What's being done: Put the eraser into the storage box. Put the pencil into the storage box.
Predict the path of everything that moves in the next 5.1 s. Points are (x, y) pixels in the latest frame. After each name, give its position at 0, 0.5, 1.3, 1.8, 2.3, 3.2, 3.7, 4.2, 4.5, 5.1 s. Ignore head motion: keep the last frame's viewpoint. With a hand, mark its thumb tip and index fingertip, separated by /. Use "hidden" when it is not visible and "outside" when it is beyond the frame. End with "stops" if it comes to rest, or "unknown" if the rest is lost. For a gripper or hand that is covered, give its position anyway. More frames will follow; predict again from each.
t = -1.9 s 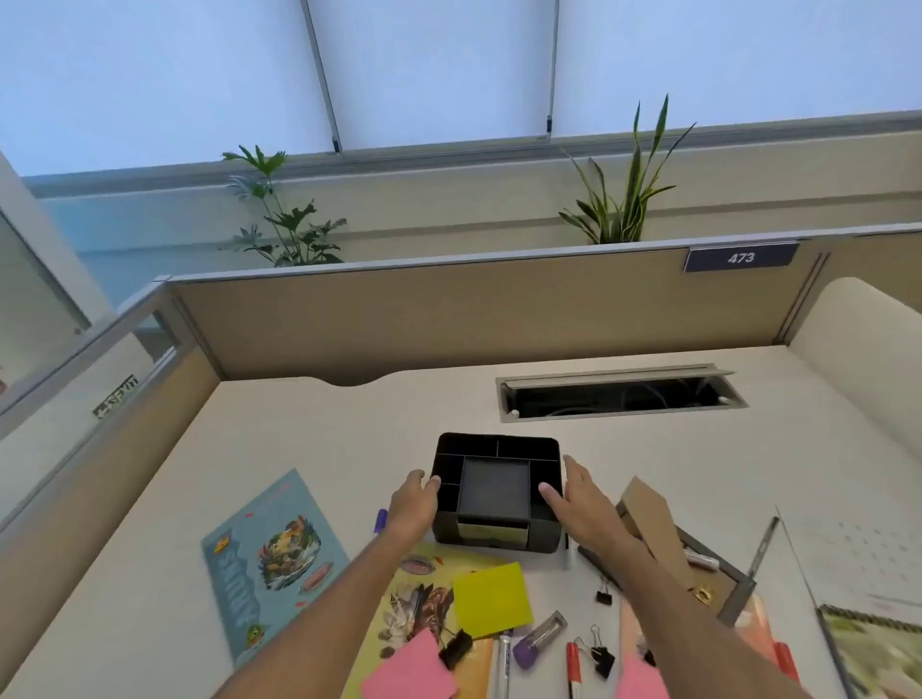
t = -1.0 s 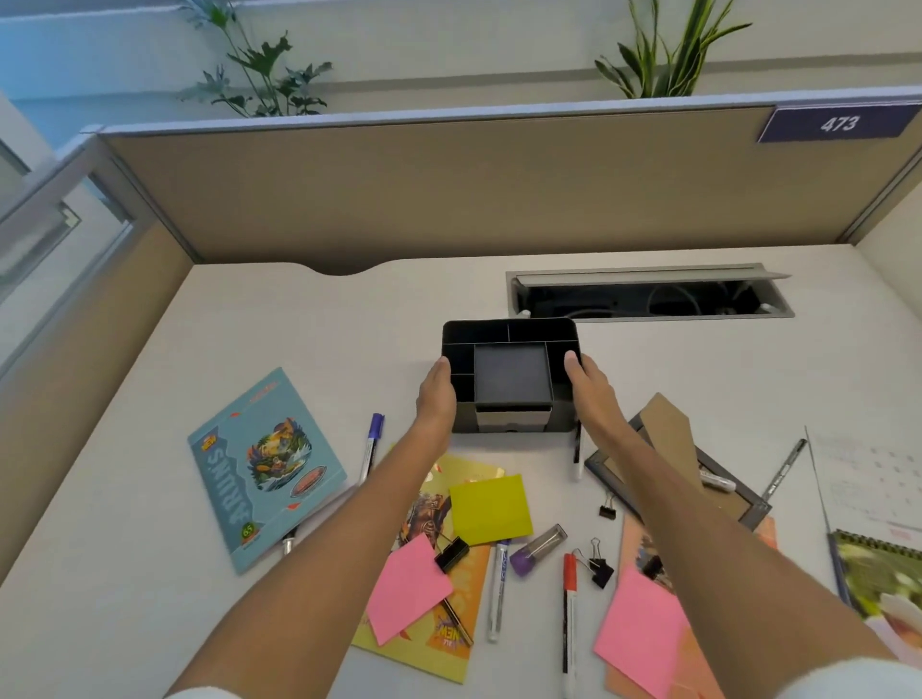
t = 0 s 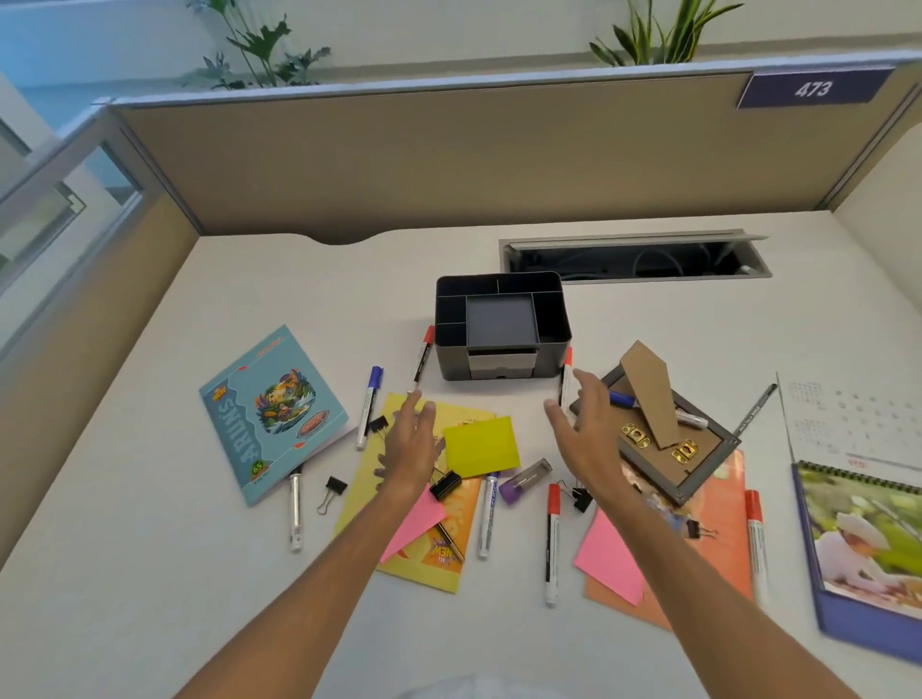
purple-capped eraser tube: (524, 480) (516, 483) (524, 470) (475, 352) (455, 305) (448, 349) stops
black and gold pencil: (449, 540) (449, 540) (449, 540) (449, 540) (449, 540) (449, 540) (449, 540) (449, 540) (449, 540) (474, 523)
left hand: (429, 402)/(421, 387) (444, 411)/(429, 391) (442, 413)/(428, 395) (458, 389)/(423, 356) (458, 355)/(437, 324) (461, 370)/(432, 324) (437, 397)/(425, 355) (443, 501)/(462, 472) (444, 532)/(467, 516) (468, 520)/(473, 521)
right hand: (549, 400)/(572, 370) (513, 499)/(511, 464) (518, 476)/(512, 457) (471, 360)/(471, 337) (450, 315)/(455, 292) (447, 340)/(447, 327) (500, 354)/(490, 329) (613, 400)/(609, 376) (661, 403)/(662, 380) (769, 418)/(764, 391)

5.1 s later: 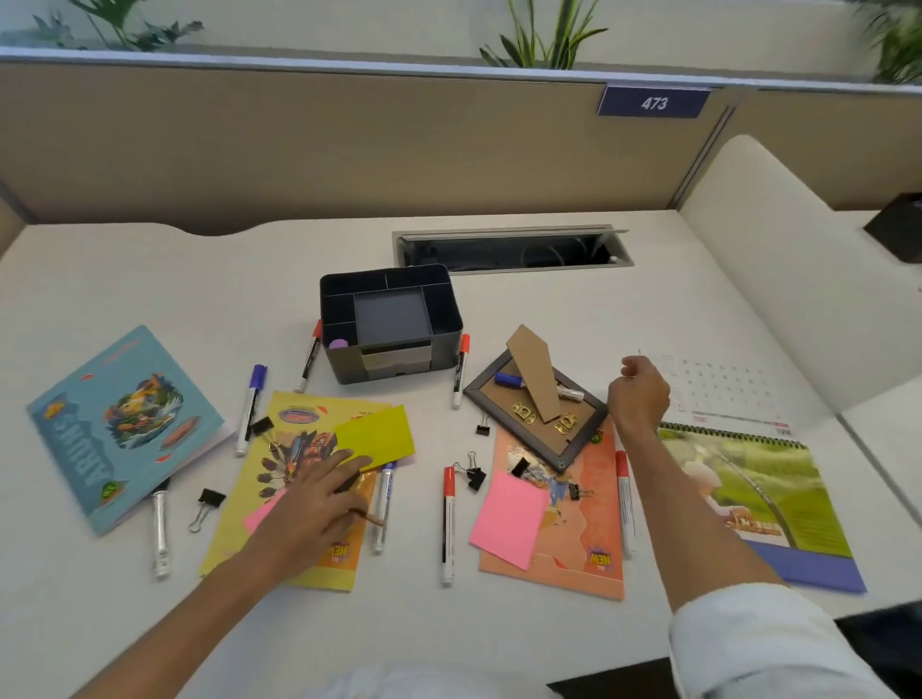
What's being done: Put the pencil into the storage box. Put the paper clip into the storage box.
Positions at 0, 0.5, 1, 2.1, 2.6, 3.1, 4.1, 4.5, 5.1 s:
black and gold pencil: (366, 516) (366, 443) (369, 452) (384, 445) (364, 379) (348, 297) (346, 303) (352, 310) (352, 310)
gray patterned pencil: (623, 380) (623, 381) (599, 318) (391, 442) (374, 378) (354, 291) hidden hidden hidden
left hand: (359, 513)/(366, 514) (364, 428)/(372, 417) (348, 425)/(358, 414) (371, 426)/(376, 417) (344, 383)/(344, 374) (322, 353)/(308, 340) (254, 419)/(249, 386) (218, 488)/(222, 459) (258, 478)/(263, 447)
right hand: (631, 386)/(626, 363) (618, 392)/(625, 397) (598, 327)/(600, 315) (396, 438)/(387, 434) (405, 386)/(400, 377) (377, 277)/(369, 272) (365, 296)/(350, 285) (332, 446)/(323, 439) (352, 481)/(338, 454)

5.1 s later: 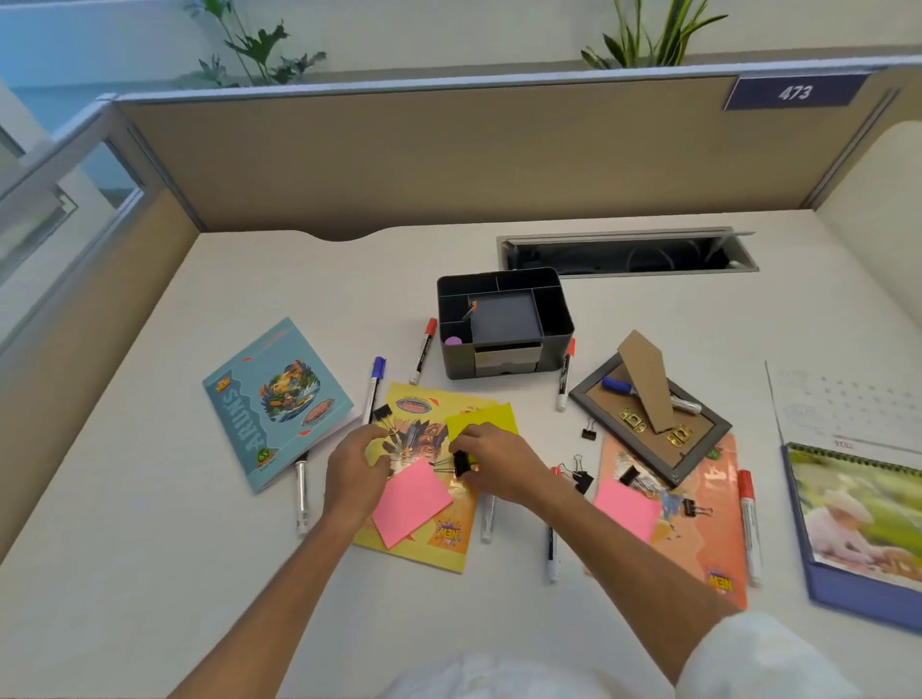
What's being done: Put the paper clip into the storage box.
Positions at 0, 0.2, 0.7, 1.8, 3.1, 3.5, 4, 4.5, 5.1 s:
clear plastic drawer: (507, 357) (507, 357) (508, 358) (515, 373) (514, 400) stops
large black binder clip: (461, 463) (461, 463) (461, 463) (461, 463) hidden (451, 450) (476, 417) (500, 410) (502, 410)
black binder clip: (337, 473) (337, 473) (337, 473) hidden hidden (350, 470) (439, 408) (488, 406) (487, 405)
left hand: (383, 460)/(387, 432) (396, 439)/(399, 415) (464, 373)/(476, 336) (489, 378)/(488, 334) (338, 467)/(342, 448) (338, 470)/(344, 453) (440, 414)/(445, 386) (483, 392)/(487, 362) (374, 423)/(395, 405)
right hand: (464, 471)/(451, 444) (466, 470)/(453, 440) (494, 357)/(495, 370) (521, 384)/(521, 391) (462, 481)/(449, 456) (465, 468)/(445, 435) (477, 428)/(474, 408) (497, 415)/(503, 394) (565, 410)/(567, 395)

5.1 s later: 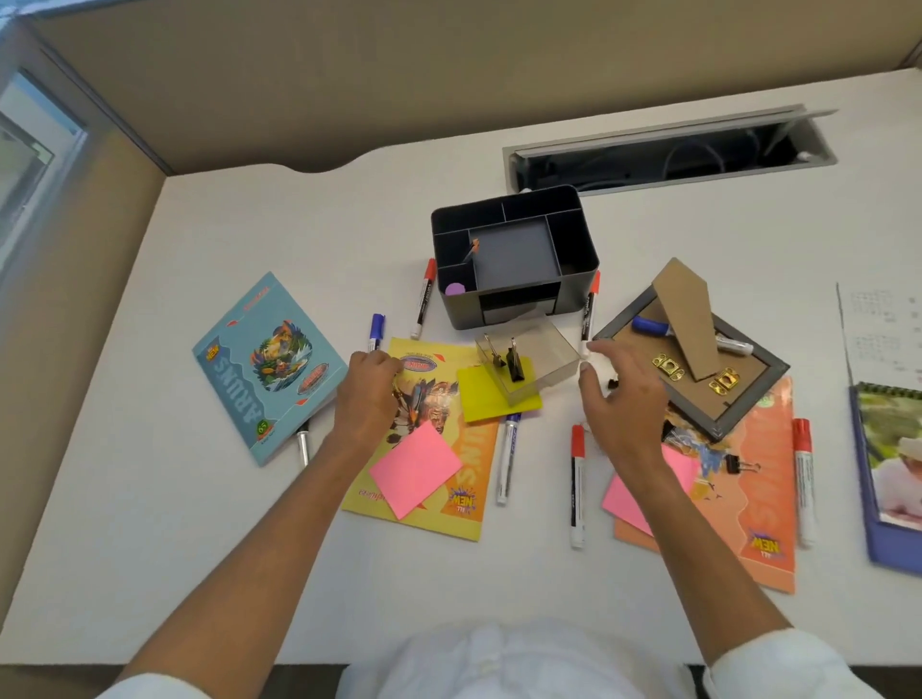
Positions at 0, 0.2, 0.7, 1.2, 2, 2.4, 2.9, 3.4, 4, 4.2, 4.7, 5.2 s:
black binder clip: (393, 385) (398, 389) (448, 333) (523, 369) hidden hidden hidden hidden hidden hidden hidden hidden
small black binder clip: (612, 383) (612, 383) (612, 383) (612, 383) (612, 383) (612, 383) (612, 383) (612, 383) (612, 383) (612, 383) (612, 383) (606, 361)
black binder clip: (610, 440) (610, 440) (610, 440) (610, 440) (610, 440) (617, 428) (545, 354) hidden hidden hidden hidden hidden
black binder clip: (603, 430) (603, 430) (603, 430) (603, 430) (603, 430) (603, 430) (603, 430) (603, 430) (608, 429) (590, 411) (544, 362) (540, 351)
black binder clip: (667, 429) (667, 429) (667, 429) (667, 429) (667, 429) (661, 426) (604, 371) hidden hidden hidden hidden hidden
black binder clip: (733, 464) (733, 464) (733, 464) (733, 464) (733, 464) (733, 464) (733, 464) (733, 464) (733, 467) (730, 462) (607, 389) hidden
left hand: (373, 386)/(395, 362) (380, 379)/(395, 366) (447, 333)/(452, 319) (522, 378)/(531, 353) (608, 437)/(629, 416) (612, 425)/(627, 403) (542, 366)/(547, 334) (548, 380)/(561, 346) (611, 426)/(619, 414) (608, 419)/(616, 418) (543, 365)/(559, 352) (520, 368)/(484, 318)
right hand: (587, 364)/(590, 345) (629, 372)/(628, 359) (636, 397)/(634, 377) (622, 406)/(618, 388) (687, 390)/(674, 375) (649, 427)/(652, 410) (588, 373)/(594, 359) (596, 381)/(595, 360) (736, 471)/(716, 450) (728, 461)/(716, 446) (604, 388)/(603, 378) (602, 360)/(596, 354)

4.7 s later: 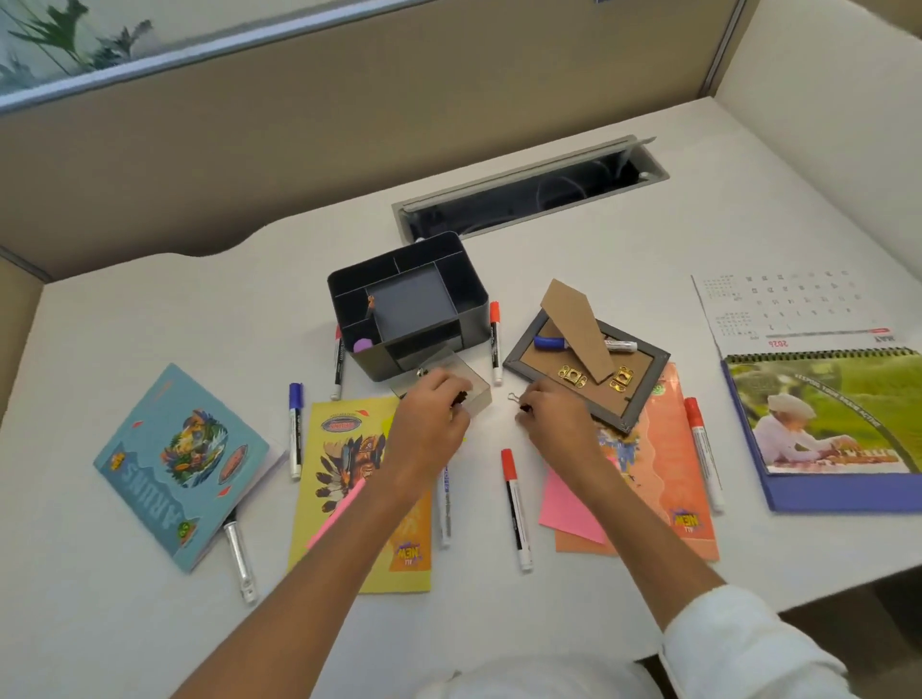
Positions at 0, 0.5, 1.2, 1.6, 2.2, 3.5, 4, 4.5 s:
clear plastic drawer: (449, 383) (442, 392) (440, 392) (445, 395) (446, 393) (437, 366) (435, 356) (427, 338)
small black binder clip: (520, 402) (517, 385) (450, 378) hidden hidden hidden hidden hidden
left hand: (458, 401)/(470, 386) (438, 408)/(397, 367) (414, 365)/(416, 365) (424, 383)/(397, 369) (460, 425)/(417, 370) (372, 356)/(378, 326) (376, 342)/(382, 327) (371, 322)/(368, 300)
right hand: (521, 409)/(521, 400) (513, 384)/(507, 379) (458, 373)/(450, 364) (492, 385)/(490, 368) (461, 393)/(467, 360) (447, 383)/(446, 386) (441, 375)/(440, 375) (423, 342)/(414, 367)

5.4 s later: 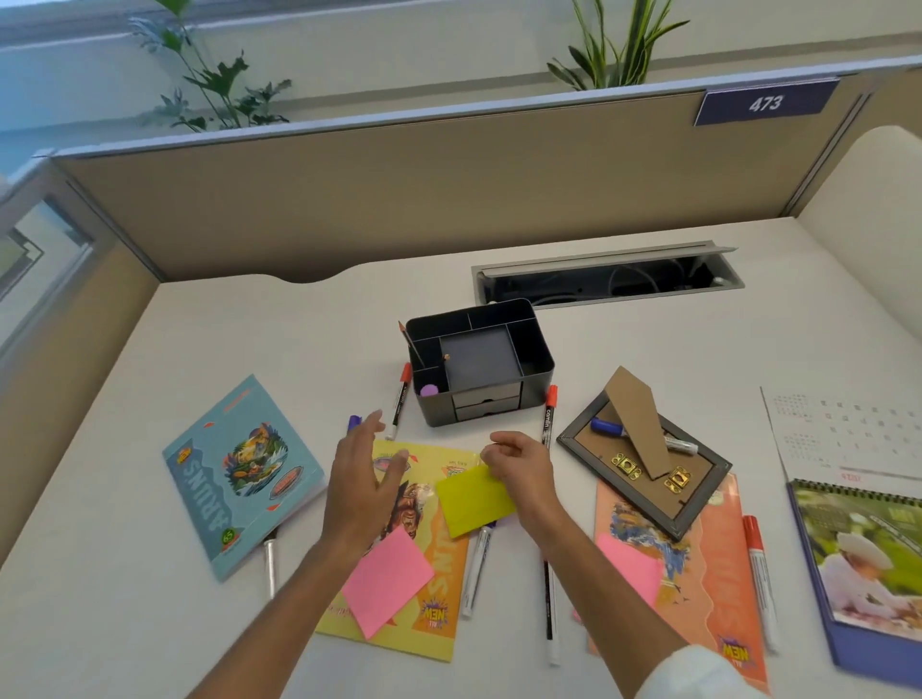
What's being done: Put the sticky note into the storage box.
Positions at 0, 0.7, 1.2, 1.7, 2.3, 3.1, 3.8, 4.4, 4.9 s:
yellow sticky note pad: (475, 499) (470, 499) (476, 498) (481, 512) (494, 498) (518, 517) (518, 543) (500, 455) (504, 418)
pink sticky note pad: (386, 581) (397, 560) (397, 560) (445, 514) (459, 502) (484, 522) (510, 527) (493, 434) (504, 414)
pink sticky note pad: (624, 576) (624, 576) (624, 576) (624, 576) (624, 576) (609, 561) (520, 532) (505, 464) (511, 432)
left hand: (401, 449)/(381, 411) (409, 555)/(381, 514) (398, 538)/(393, 532) (439, 475)/(445, 482) (474, 478)/(477, 471) (498, 485)/(506, 485) (508, 517)/(515, 497) (473, 439)/(486, 432) (482, 427)/(494, 401)
right hand: (485, 454)/(489, 441) (478, 498)/(471, 455) (487, 471)/(479, 463) (496, 495)/(493, 497) (595, 545)/(607, 502) (609, 527)/(602, 528) (508, 486)/(497, 470) (523, 441)/(518, 435) (534, 422)/(529, 415)

